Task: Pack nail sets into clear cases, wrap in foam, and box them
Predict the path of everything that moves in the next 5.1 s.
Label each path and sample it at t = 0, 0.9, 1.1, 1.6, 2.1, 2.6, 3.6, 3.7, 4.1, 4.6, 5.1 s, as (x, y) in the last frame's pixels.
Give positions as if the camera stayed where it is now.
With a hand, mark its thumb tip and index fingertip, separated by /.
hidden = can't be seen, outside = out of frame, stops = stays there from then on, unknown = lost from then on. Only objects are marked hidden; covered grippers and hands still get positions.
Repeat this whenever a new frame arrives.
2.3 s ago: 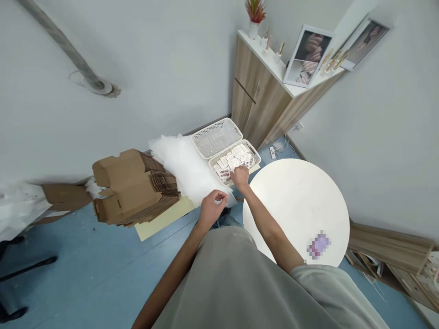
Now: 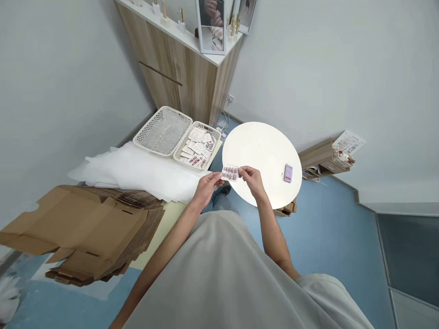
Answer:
white card of purple press-on nails: (230, 173) (215, 162) (216, 160) (220, 162) (215, 161) (212, 156) (214, 166) (216, 165) (217, 165) (226, 169) (237, 174)
left hand: (223, 173)/(224, 175) (209, 166)/(206, 163) (211, 164)/(207, 163) (217, 168)/(221, 161) (220, 168)/(209, 155) (208, 159)/(199, 153) (215, 163)/(209, 164) (215, 164)/(210, 163) (214, 165)/(208, 163) (233, 167)/(230, 168) (241, 167)/(236, 170)
right hand: (238, 167)/(238, 174) (222, 158)/(224, 163) (224, 155)/(226, 160) (224, 152)/(224, 156) (221, 155)/(222, 159) (218, 160)/(220, 166) (212, 172)/(213, 166) (216, 169)/(216, 166) (221, 165)/(220, 170) (226, 173)/(226, 170) (243, 170)/(241, 175)

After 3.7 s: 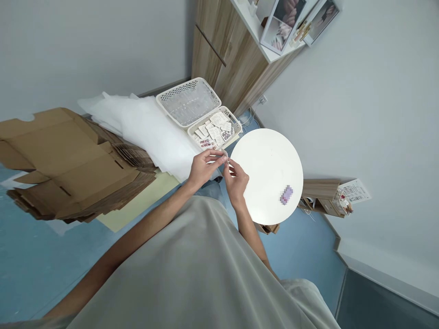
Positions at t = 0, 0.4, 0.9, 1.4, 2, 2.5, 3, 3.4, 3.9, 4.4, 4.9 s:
white card of purple press-on nails: (226, 159) (227, 159) (232, 166) (239, 176) (241, 172) stops
clear plastic hinged case: hidden hidden hidden hidden hidden hidden hidden (208, 97) (227, 129) (248, 156) (241, 161)
left hand: (228, 158)/(222, 155) (226, 158)/(220, 153) (242, 168)/(238, 167) (248, 171)/(241, 172) (236, 159)/(233, 156) (214, 135)/(211, 133) (191, 136)/(186, 137) (182, 138)/(179, 138) (220, 127)/(219, 128) (245, 153)/(242, 149) (243, 172)/(246, 149)
right hand: (225, 163)/(226, 159) (233, 161)/(228, 165) (233, 171)/(233, 168) (248, 175)/(244, 178) (246, 168)/(247, 168) (225, 119)/(227, 118) (196, 94)/(201, 95) (204, 95)/(205, 96) (235, 132)/(236, 139) (245, 167)/(249, 157) (239, 175)/(247, 164)

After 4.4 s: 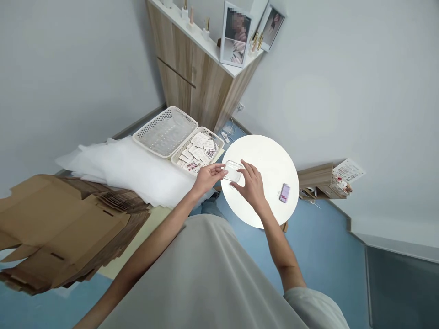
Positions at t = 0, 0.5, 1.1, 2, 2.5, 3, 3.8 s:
white card of purple press-on nails: (233, 184) (233, 184) (233, 184) (233, 184) (233, 184) (234, 184) (244, 162)
clear plastic hinged case: (233, 172) (226, 180) (232, 183) (239, 177) (236, 174) (225, 166) (225, 166)
left hand: (229, 171)/(226, 166) (229, 191)/(228, 167) (226, 191)/(228, 173) (235, 191)/(235, 172) (233, 177)/(234, 171) (223, 169)/(222, 162) (222, 162)/(222, 161)
right hand: (232, 182)/(233, 172) (227, 194)/(233, 181) (240, 193)/(242, 182) (246, 168)/(243, 175) (242, 166)/(239, 177) (234, 188)/(237, 183) (248, 163)/(249, 162)

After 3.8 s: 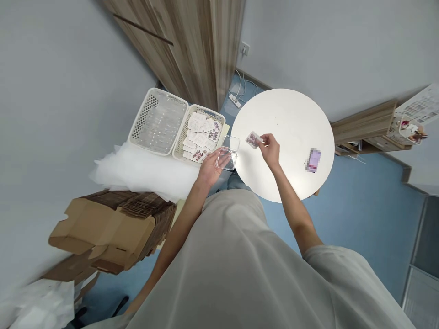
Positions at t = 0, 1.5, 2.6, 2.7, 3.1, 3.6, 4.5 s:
white card of purple press-on nails: (253, 140) (219, 166) (234, 163) (235, 165) (236, 165) (241, 161) (243, 162)
clear plastic hinged case: (228, 154) (221, 160) (234, 163) (235, 164) (236, 164) (242, 160) (243, 162)
left hand: (222, 150)/(223, 148) (212, 157)/(217, 152) (227, 154)/(231, 149) (230, 156)/(233, 150) (230, 158)/(233, 151) (235, 163)/(232, 159) (239, 167)/(237, 164)
right hand: (258, 140)/(260, 138) (225, 155)/(228, 151) (236, 173)/(237, 169) (237, 174)/(241, 167) (240, 173)/(240, 177) (244, 166)/(245, 173) (246, 167)/(248, 174)

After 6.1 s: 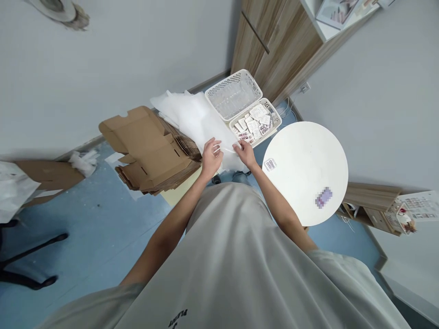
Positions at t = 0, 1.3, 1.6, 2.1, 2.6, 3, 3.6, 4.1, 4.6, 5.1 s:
white card of purple press-on nails: (270, 165) (270, 165) (270, 165) (270, 165) (270, 165) (270, 165) (271, 167) (282, 178) (286, 186) hidden
clear plastic hinged case: (270, 165) (270, 165) (270, 165) (270, 165) (270, 165) (270, 165) (271, 167) (282, 178) (286, 186) hidden
white foam wrapping sheet: (221, 142) (312, 176) (318, 175) (307, 178) (303, 179) (294, 176) (291, 173) (291, 173) (298, 175) (297, 168)
left hand: (222, 150)/(221, 142) (309, 177)/(308, 176) (310, 176)/(307, 174) (299, 168)/(296, 167) (295, 182)/(287, 178) (287, 174)/(284, 171) (264, 170)/(271, 166) (275, 181)/(280, 174) (279, 189)/(285, 184) (282, 179)/(280, 180)
right hand: (233, 143)/(235, 147) (319, 178)/(311, 176) (323, 185)/(316, 182) (318, 185)/(313, 187) (317, 176)/(314, 180) (294, 187)/(292, 191) (297, 189)/(297, 193) (291, 199)/(292, 200) (295, 201)/(292, 203) (278, 190)/(276, 191)

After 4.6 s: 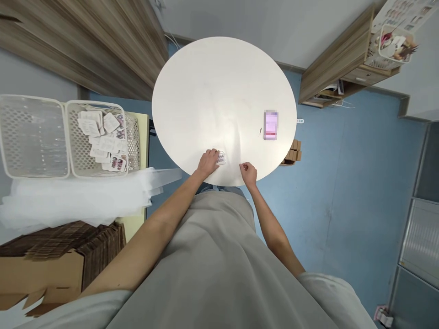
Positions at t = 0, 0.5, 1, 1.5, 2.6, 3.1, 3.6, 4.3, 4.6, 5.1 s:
white foam wrapping sheet: (221, 135) (213, 129) (211, 133) (212, 130) (212, 130) (211, 128) (205, 126) (204, 124) (203, 123) (206, 137)
left hand: (219, 166)/(222, 154) (208, 157)/(212, 157) (211, 161)/(211, 164) (210, 160)/(211, 162) (223, 176)/(221, 156) (213, 167)/(219, 155) (215, 161)/(211, 154) (207, 147)/(209, 143) (209, 149)/(212, 141) (209, 167)/(210, 156)
right hand: (241, 164)/(241, 167) (215, 171)/(215, 173) (220, 162)/(221, 162) (222, 159)/(225, 160) unknown

